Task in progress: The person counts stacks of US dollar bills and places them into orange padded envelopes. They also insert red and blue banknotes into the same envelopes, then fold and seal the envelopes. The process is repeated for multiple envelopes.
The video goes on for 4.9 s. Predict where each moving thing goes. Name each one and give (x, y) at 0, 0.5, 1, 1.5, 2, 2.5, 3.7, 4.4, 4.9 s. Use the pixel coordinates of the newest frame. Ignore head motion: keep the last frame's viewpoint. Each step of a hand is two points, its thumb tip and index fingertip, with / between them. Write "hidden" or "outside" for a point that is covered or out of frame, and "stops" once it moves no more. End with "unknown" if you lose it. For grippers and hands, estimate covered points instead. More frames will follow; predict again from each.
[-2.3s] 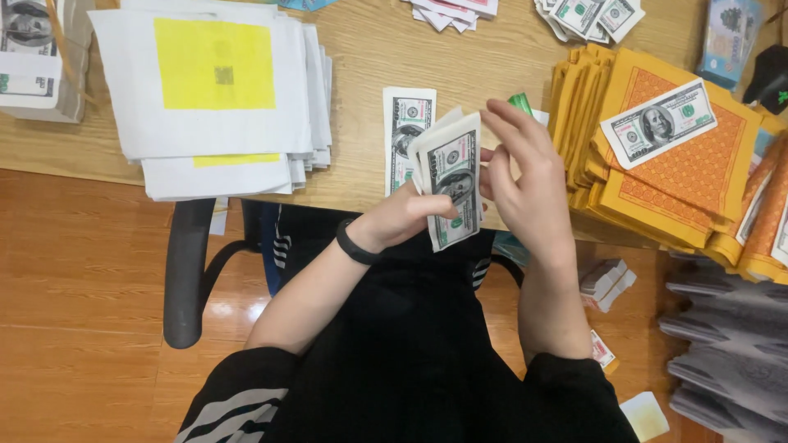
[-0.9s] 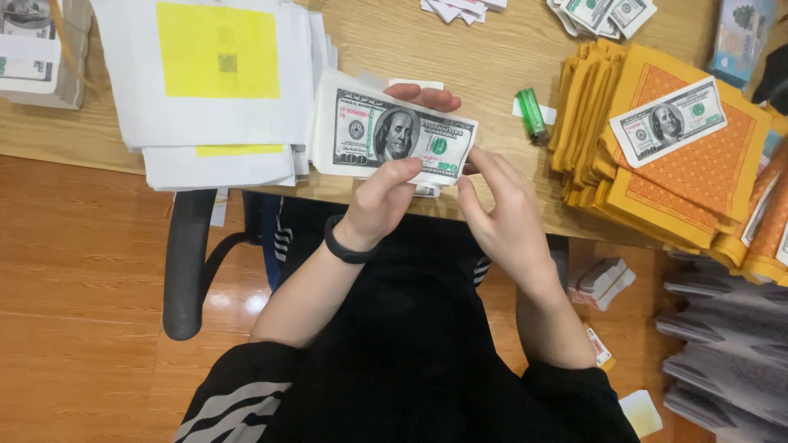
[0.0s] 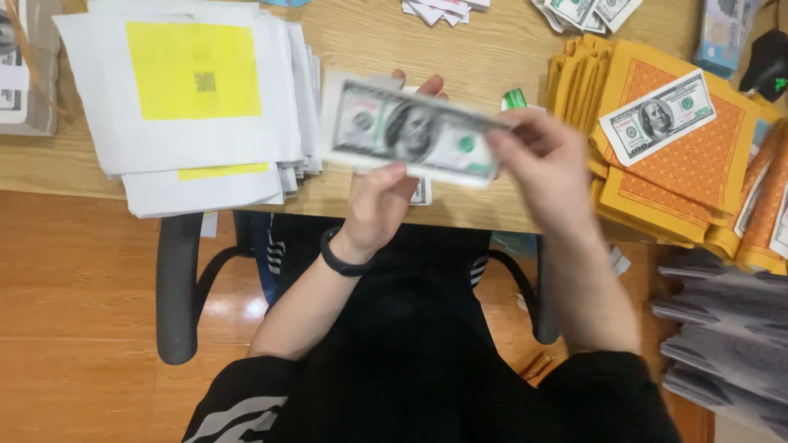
small stack of dollar bills: (412, 132) outside outside stops
small stack of dollar bills: (420, 193) (420, 193) (420, 193) (393, 125) (399, 176) (419, 187) (486, 181) (494, 196) (474, 178)
single dollar bill: (658, 117) (658, 117) (658, 117) (658, 117) (658, 117) (658, 117) (491, 182) (465, 204) (487, 189)
left hand: (400, 162)/(404, 113) (431, 159)/(442, 134) (433, 167)/(435, 158) (422, 190)/(428, 169) (413, 147)/(413, 140) (441, 175)/(432, 135) (494, 158)/(515, 167) (501, 178)/(505, 182) (481, 167)/(483, 160)
right hand: (499, 130)/(496, 121) outside outside (396, 122)/(420, 96) (431, 156)/(438, 141) (447, 157)/(452, 138) (495, 229)/(495, 236) (480, 185)/(508, 156) (522, 171)/(533, 168)

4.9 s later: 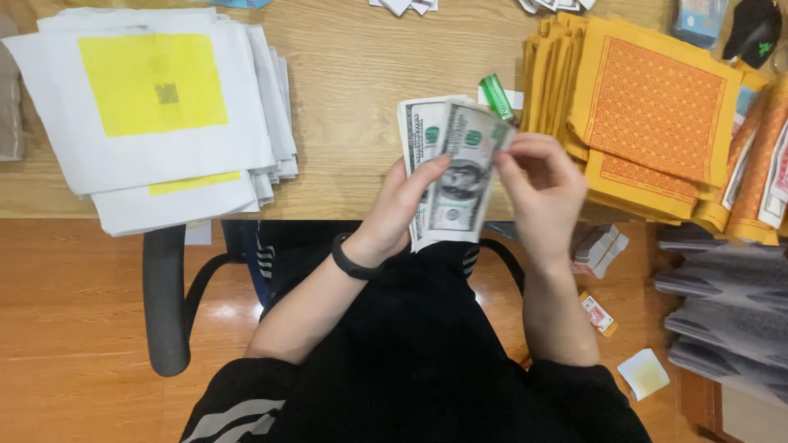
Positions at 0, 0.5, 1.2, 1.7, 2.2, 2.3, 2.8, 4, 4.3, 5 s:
small stack of dollar bills: (425, 166) (432, 138) (513, 15) outside stops
single dollar bill: (465, 175) (627, 106) (627, 106) (627, 106) (627, 106) (627, 106) (634, 102) hidden hidden hidden
orange patterned paper envelope: (655, 103) (655, 103) (655, 103) (655, 103) (655, 103) (655, 103) (655, 103) (655, 103) (659, 94) (500, 73)
left hand: (449, 153)/(453, 146) (421, 169)/(446, 120) (449, 151)/(448, 101) (447, 171)/(453, 128) (453, 171)/(460, 133) (455, 175)/(461, 136) (455, 176)/(461, 140) (454, 163)/(453, 146) (451, 168)/(457, 147) (387, 126)/(375, 76)
right hand: (491, 154)/(502, 150) (705, 84)/(722, 64) unknown

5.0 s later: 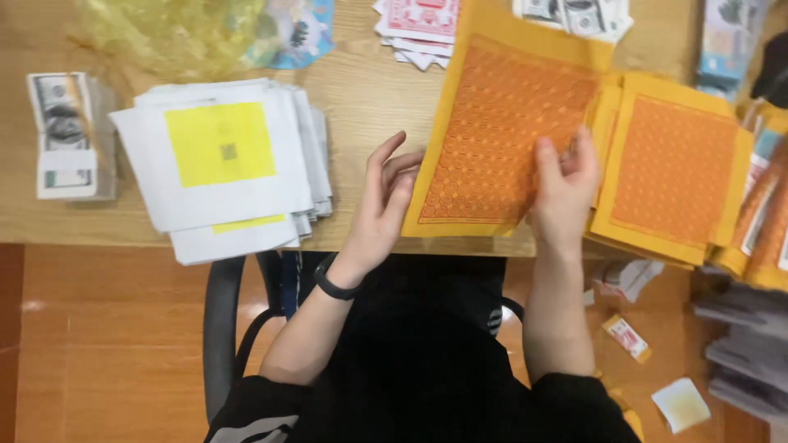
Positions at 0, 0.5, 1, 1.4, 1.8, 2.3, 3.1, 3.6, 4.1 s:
orange patterned paper envelope: (511, 129) (436, 173) stops
white paper sheets with yellow square: (215, 160) (215, 160) (215, 160) (215, 160) (210, 160) (287, 187) (478, 146) (447, 151) (449, 163)
left hand: (405, 185)/(397, 141) (258, 221)/(252, 195) (221, 228)/(233, 200) (227, 231)/(229, 198) (223, 210)/(232, 191) (306, 246)/(307, 224) (430, 155)/(432, 140) (430, 190)/(436, 177) (427, 201)/(433, 192)
right hand: (542, 147)/(568, 131) (500, 167)/(509, 141) outside/(786, 275) outside (440, 166)/(416, 160) (333, 168)/(338, 160) (491, 100)/(492, 88) (443, 95)/(453, 77) (441, 129)/(445, 103)

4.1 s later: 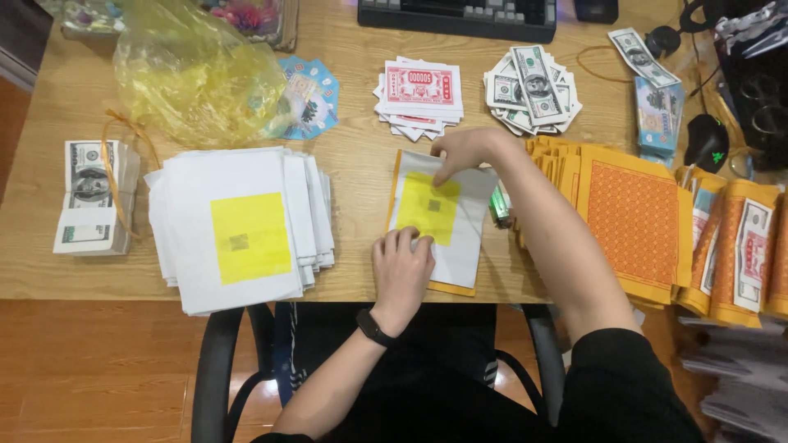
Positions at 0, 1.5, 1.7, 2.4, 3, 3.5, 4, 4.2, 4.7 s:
orange patterned paper envelope: (396, 191) (499, 198) (496, 189) (482, 172) (482, 175) (465, 171) (452, 166) (448, 253) (456, 279)
white paper sheets with yellow square: (441, 219) (522, 240) (519, 232) (495, 218) (489, 224) (469, 227) (448, 220) (442, 283) (481, 295)
left hand: (423, 252)/(428, 244) (406, 319)/(411, 312) (409, 312)/(414, 306) (391, 297)/(394, 294) (392, 295)/(390, 292) (355, 234)/(344, 204) (391, 217)/(385, 199) (378, 240)/(388, 229) (456, 246)/(464, 236)
right hand: (433, 190)/(434, 168) (562, 216)/(555, 219) (559, 211)/(550, 211) (540, 209)/(532, 208) (534, 213)/(525, 201) (510, 223)/(512, 202) (487, 234)/(486, 212) (499, 248)/(491, 242) (486, 217)/(461, 207)

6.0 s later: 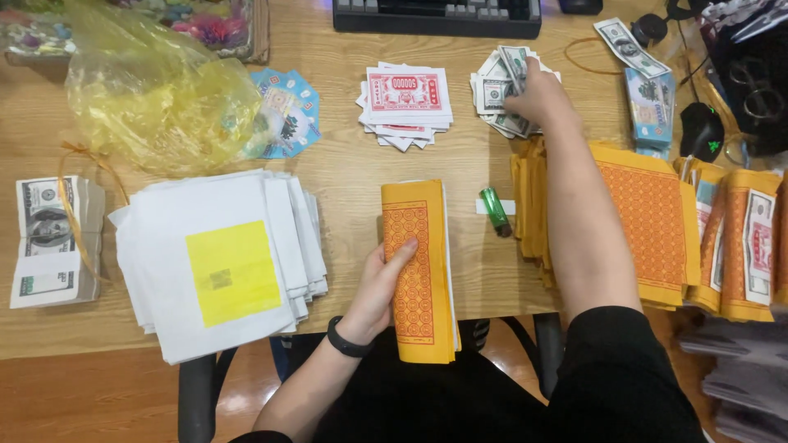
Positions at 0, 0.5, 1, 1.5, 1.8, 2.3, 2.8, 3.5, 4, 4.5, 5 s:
small stack of dollar bills: (517, 71) (535, 28) (412, 261) (394, 248) (421, 272) (425, 270) (438, 269) (419, 255) (369, 225) (365, 233) (363, 230)
orange patterned paper envelope: (417, 271) (421, 268) (413, 264) (393, 258) (415, 284) (421, 278) (432, 276) (415, 265) (369, 224) (369, 232) (368, 232)
white paper sheets with yellow square: (449, 271) (451, 267) hidden hidden hidden hidden hidden hidden (405, 217) (395, 228) (393, 228)
blue banknotes: (284, 112) (284, 112) (284, 112) (284, 112) (284, 112) (284, 112) (274, 111) (279, 59) (424, 194) (392, 185) (391, 186)
yellow plastic bag: (160, 96) (160, 96) (160, 96) (160, 96) (154, 126) (53, 138) (74, 145) stops
left hand: (414, 242)/(423, 232) (410, 249)/(415, 244) (403, 239)/(410, 222) (387, 245)/(383, 218) (409, 262)/(413, 236) (418, 259)/(422, 240) (425, 262)/(431, 241) (410, 250)/(412, 228) (361, 221)/(350, 188) (360, 231)/(354, 200) (360, 231)/(362, 215)
right hand: (513, 101)/(529, 62) (559, 45)/(551, 43) (429, 266)/(412, 271) (413, 244)/(376, 233) (217, 100)/(239, 93) (180, 74)/(177, 80) (296, 122)/(251, 99) (299, 75)/(285, 64) (411, 214)/(408, 171) (408, 197)/(375, 166) (408, 137)/(391, 93)

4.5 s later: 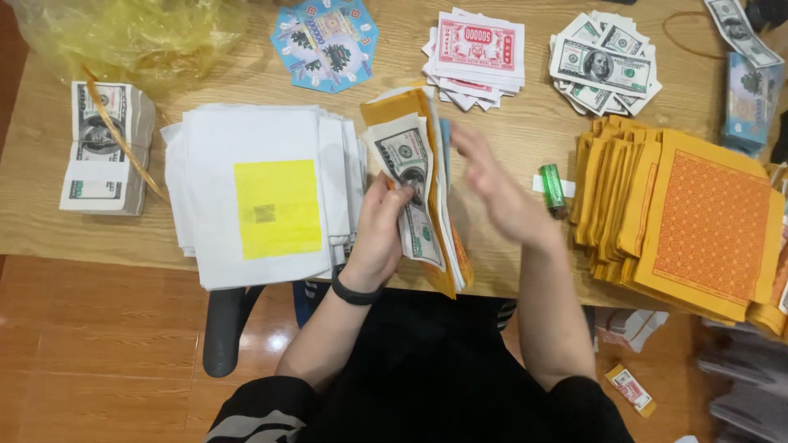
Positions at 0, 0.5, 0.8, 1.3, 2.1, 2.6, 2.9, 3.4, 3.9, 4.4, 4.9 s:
small stack of dollar bills: (412, 191) (412, 188) (411, 186) (413, 186) (437, 136) (397, 119) (395, 138) (368, 131) (113, 146) outside outside
orange patterned paper envelope: (416, 191) (415, 190) (415, 188) (416, 189) (435, 189) (395, 166) (390, 166) (369, 174) (139, 175) outside (35, 168)
white paper sheets with yellow square: (445, 191) (443, 190) (441, 187) (443, 188) hidden hidden (364, 71) (339, 74) (5, 92) outside outside
red banknotes: (479, 47) (474, 47) (472, 36) (489, 32) (483, 184) (439, 147) (418, 174) (402, 172) (205, 176) (54, 180) (91, 169)
left hand: (407, 188)/(404, 155) (408, 187)/(412, 171) (406, 186)/(412, 169) (407, 186)/(412, 173) (421, 181)/(415, 152) (389, 163)/(375, 143) (385, 180)/(365, 151) (368, 179)/(348, 155) (148, 200)/(145, 167) outside (32, 188)/(33, 166)
right hand: (477, 154)/(441, 118) (470, 97)/(459, 45) (482, 63)/(469, 39) (511, 32)/(494, 14) (473, 180)/(502, 171) (442, 142)/(446, 134) (428, 158)/(446, 132) (407, 161)/(401, 108) (289, 42)/(267, 50) (183, 13)/outside (174, 27)/(165, 18)

